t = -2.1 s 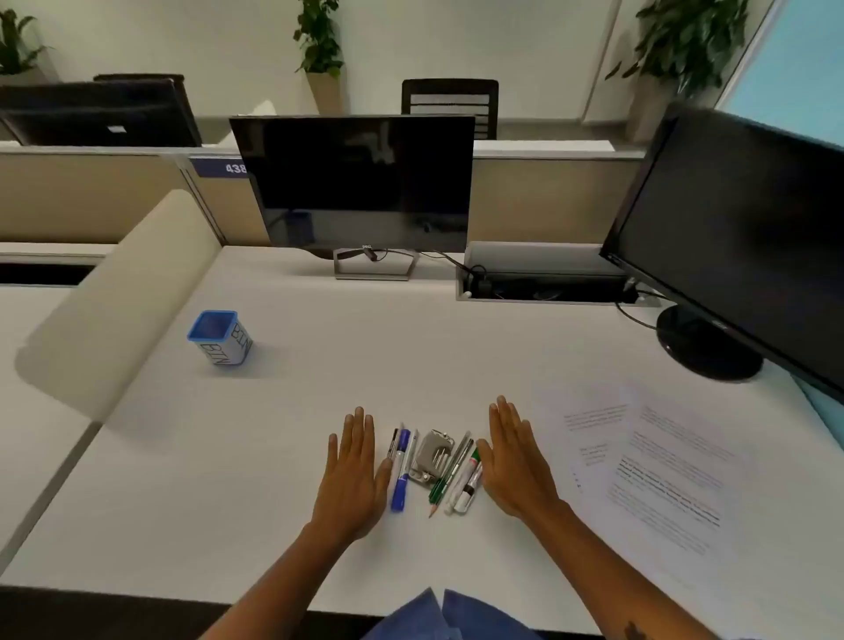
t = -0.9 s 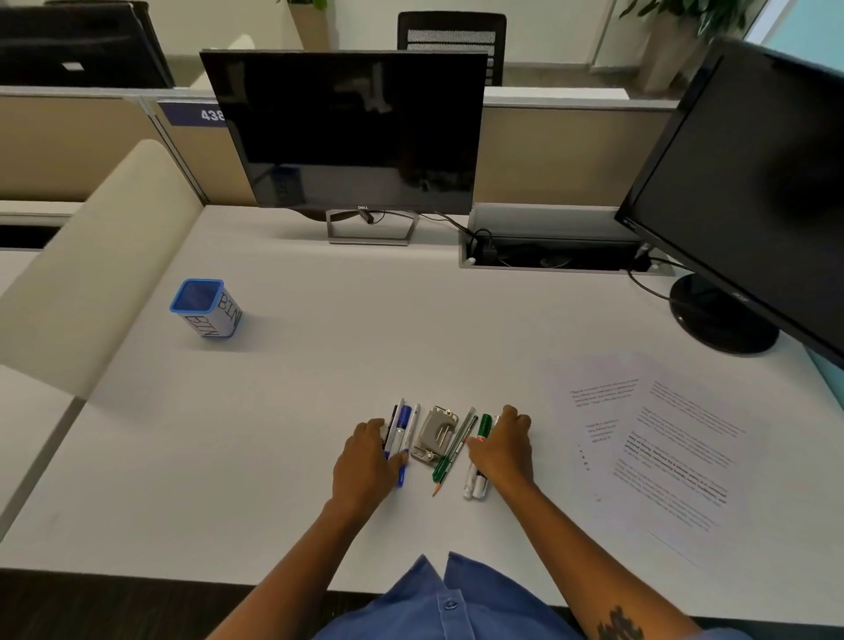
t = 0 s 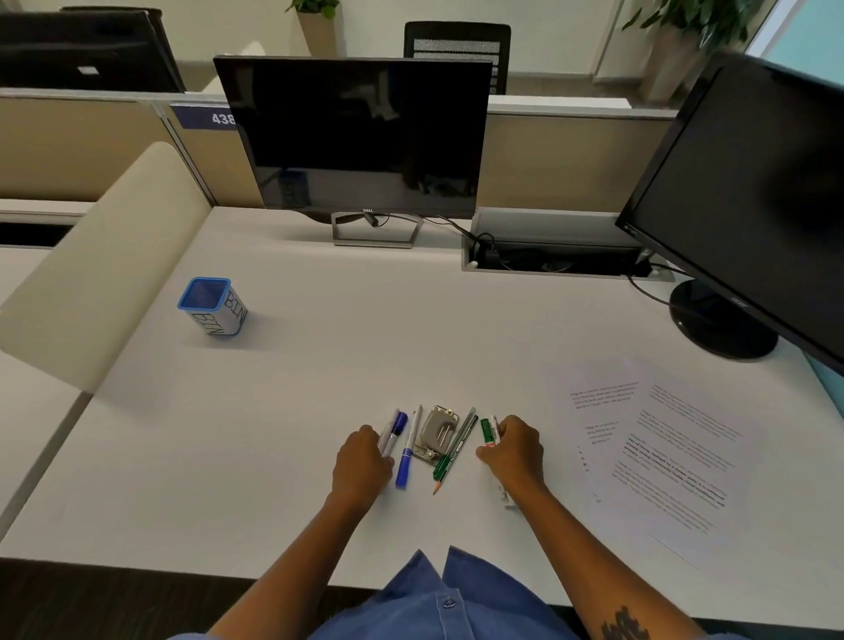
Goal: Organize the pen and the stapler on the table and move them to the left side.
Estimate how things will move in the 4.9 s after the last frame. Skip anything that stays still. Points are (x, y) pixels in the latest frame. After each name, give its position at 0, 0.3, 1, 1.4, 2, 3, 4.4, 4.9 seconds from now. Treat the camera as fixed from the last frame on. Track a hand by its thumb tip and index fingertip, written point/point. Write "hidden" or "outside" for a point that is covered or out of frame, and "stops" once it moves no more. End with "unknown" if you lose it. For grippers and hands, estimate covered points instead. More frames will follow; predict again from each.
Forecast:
blue-capped marker and pen bunch: (389, 438) (382, 441) (235, 445) (147, 452) (123, 445) (123, 453) stops
green-capped and white marker bunch: (498, 457) (501, 461) (311, 448) (198, 459) (141, 454) (149, 449) stops
white pen with blue cap: (410, 447) (410, 447) (410, 447) (410, 447) (410, 447) (410, 447) (398, 449) (342, 441)
green pen and pencil bunch: (456, 447) (456, 447) (456, 447) (456, 447) (456, 447) (456, 447) (483, 470) (408, 450)
left hand: (392, 457)/(378, 446) (384, 457)/(373, 451) (234, 462)/(226, 465) (152, 465)/(147, 467) (129, 452)/(112, 443) (380, 434)/(371, 407) (390, 471)/(385, 453) (334, 464)/(330, 452)
right hand: (477, 447)/(496, 437) (483, 453)/(497, 447) (290, 442)/(313, 410) (180, 447)/(213, 421) (144, 442)/(180, 411) (406, 379)/(410, 376) (471, 433)/(478, 421) (482, 414)/(475, 406)

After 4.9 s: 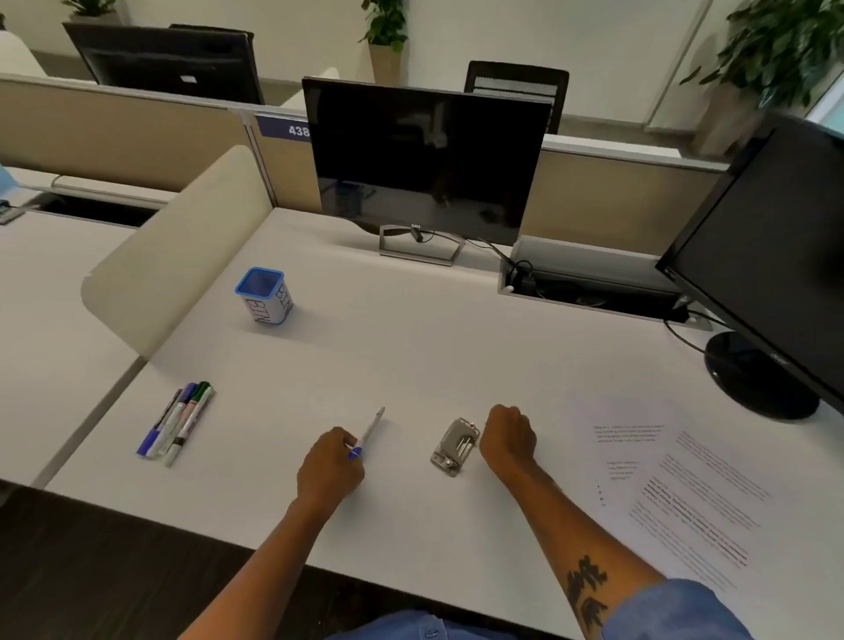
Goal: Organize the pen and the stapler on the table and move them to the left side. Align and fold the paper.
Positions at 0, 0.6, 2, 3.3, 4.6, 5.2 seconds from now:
white pen with blue cap: (365, 437) (175, 403) (164, 412) hidden hidden hidden
green pen and pencil bunch: (426, 454) (342, 416) (215, 414) stops
stack of printed paper sheets: (683, 499) (683, 499) (683, 499) (683, 499) (604, 495) (613, 495)
left hand: (355, 458)/(352, 446) (172, 427)/(164, 417) (153, 420)/(142, 412) (516, 423)/(492, 376) (593, 470)/(568, 409) (654, 475)/(633, 460)
right hand: (503, 432)/(497, 423) (334, 391)/(334, 383) (224, 398)/(243, 391) (570, 428)/(589, 400) (665, 475)/(697, 456) (675, 477)/(700, 457)

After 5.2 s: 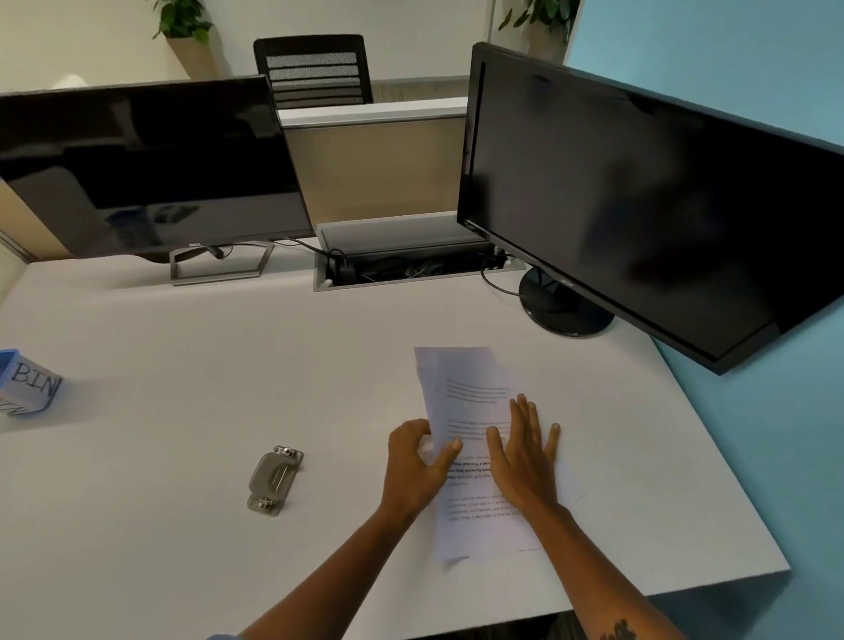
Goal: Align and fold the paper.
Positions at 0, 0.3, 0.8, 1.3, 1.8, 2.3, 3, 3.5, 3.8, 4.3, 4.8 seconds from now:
stack of printed paper sheets: (481, 451) (472, 443) (450, 461) (439, 469) (437, 463) (437, 373) (435, 380) (426, 372) (433, 392) (444, 361) (439, 396)
left hand: (461, 439)/(448, 428) (433, 433)/(424, 416) (410, 435)/(391, 413) (399, 447)/(380, 420) (388, 446)/(369, 431) (363, 392)/(357, 378) (370, 402)/(356, 383) (360, 373)/(364, 372) (335, 374)/(330, 366) (334, 374)/(332, 360) (345, 422)/(340, 404)
right hand: (494, 429)/(516, 398) (494, 429)/(529, 393) (483, 418)/(484, 410) (451, 423)/(478, 396) (461, 425)/(468, 424) (476, 390)/(477, 378) (461, 401)/(472, 383) (462, 359)/(518, 292) (469, 382)/(467, 376) (484, 370)/(497, 355) (467, 417)/(481, 413)

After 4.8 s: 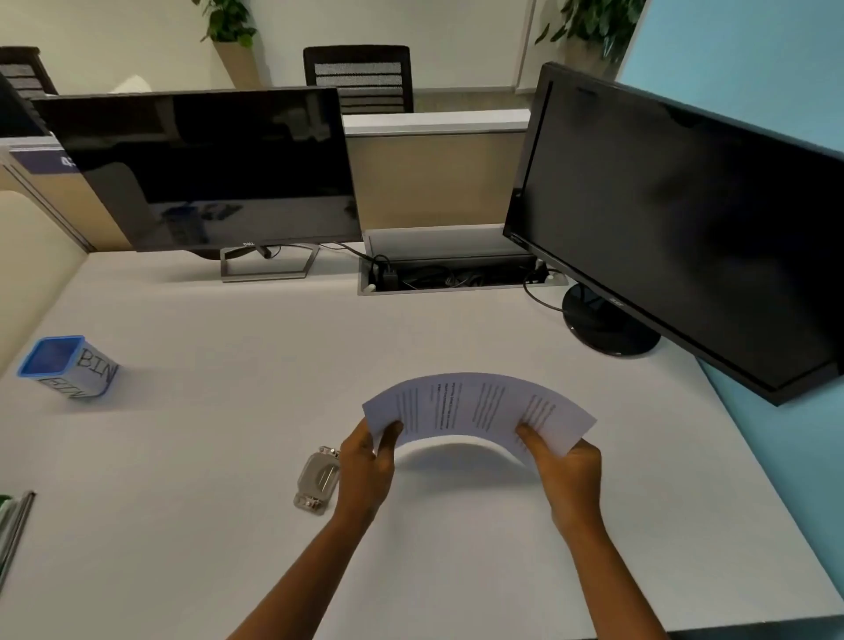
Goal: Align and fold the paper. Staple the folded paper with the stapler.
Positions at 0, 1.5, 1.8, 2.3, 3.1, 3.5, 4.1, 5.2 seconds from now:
stack of printed paper sheets: (472, 406) (483, 390) (483, 401) (466, 423) (489, 399) (473, 419) (468, 420) (439, 477)
left hand: (396, 428)/(394, 411) (434, 398)/(424, 373) (429, 408)/(422, 386) (450, 400)/(449, 397) (404, 394)/(409, 382) (399, 423)/(402, 408) (402, 376)/(425, 367) (323, 453)/(308, 433)
right hand: (519, 432)/(533, 429) (498, 412)/(509, 415) (496, 423)/(509, 425) (530, 408)/(543, 351) (557, 419)/(566, 408) (523, 450)/(535, 446) (521, 414)/(559, 353) (478, 467)/(477, 460)

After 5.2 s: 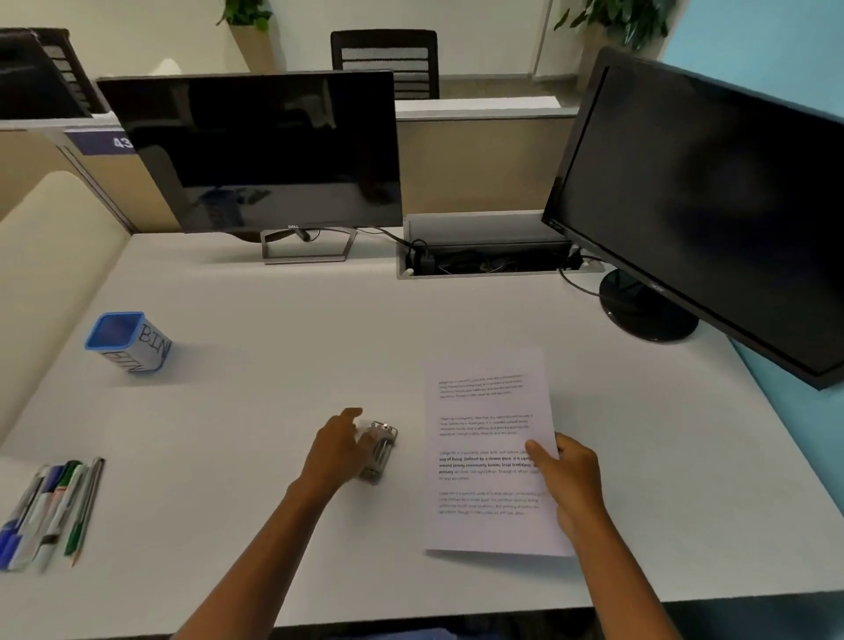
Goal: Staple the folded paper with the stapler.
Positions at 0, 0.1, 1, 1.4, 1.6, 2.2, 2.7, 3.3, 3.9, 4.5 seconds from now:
stack of printed paper sheets: (492, 451) (483, 461) (462, 468) (459, 465) (456, 466) (445, 461) stops
left hand: (378, 427)/(361, 409) (373, 432)/(358, 419) (371, 448)/(371, 445) (372, 448)/(368, 446) (371, 448)/(368, 445) (372, 448)/(368, 444) (372, 449)/(369, 444) (373, 450)/(366, 445) (365, 399)/(351, 400) (366, 404)/(347, 388)
right hand: (530, 442)/(529, 435) (521, 454)/(521, 447) (497, 458)/(499, 451) (493, 454)/(493, 447) (490, 454)/(491, 447) (478, 449)/(478, 442) stops

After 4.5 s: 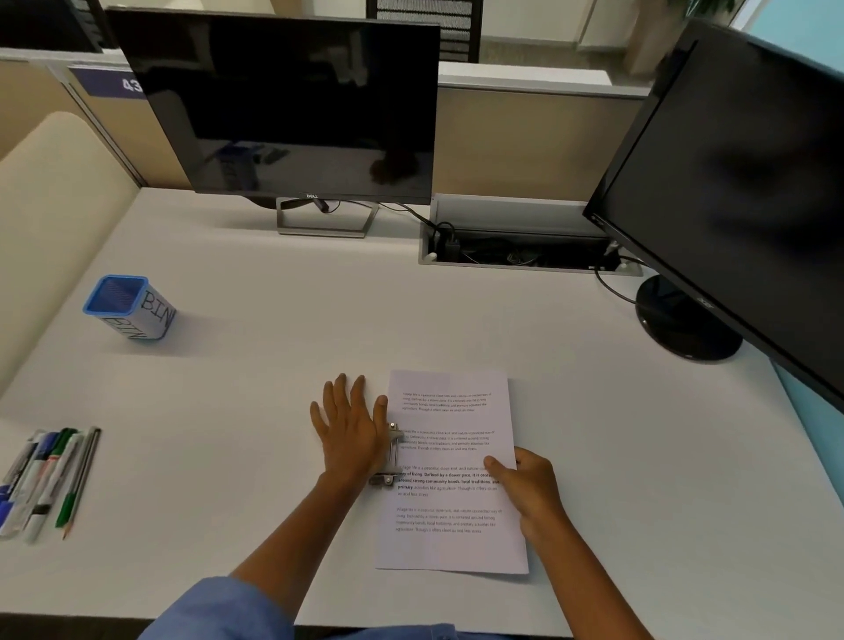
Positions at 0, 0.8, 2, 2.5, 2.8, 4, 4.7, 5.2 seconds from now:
stack of printed paper sheets: (451, 470) (452, 467) (454, 465) (460, 470) (461, 465) (458, 461) (460, 457) (481, 454)
right hand: (487, 459)/(487, 452) (486, 457)/(486, 449) (489, 457)/(490, 448) (498, 465)/(498, 454) (497, 460)/(498, 449) (490, 448)/(490, 437) (493, 444)/(494, 434) (514, 445)/(514, 435)

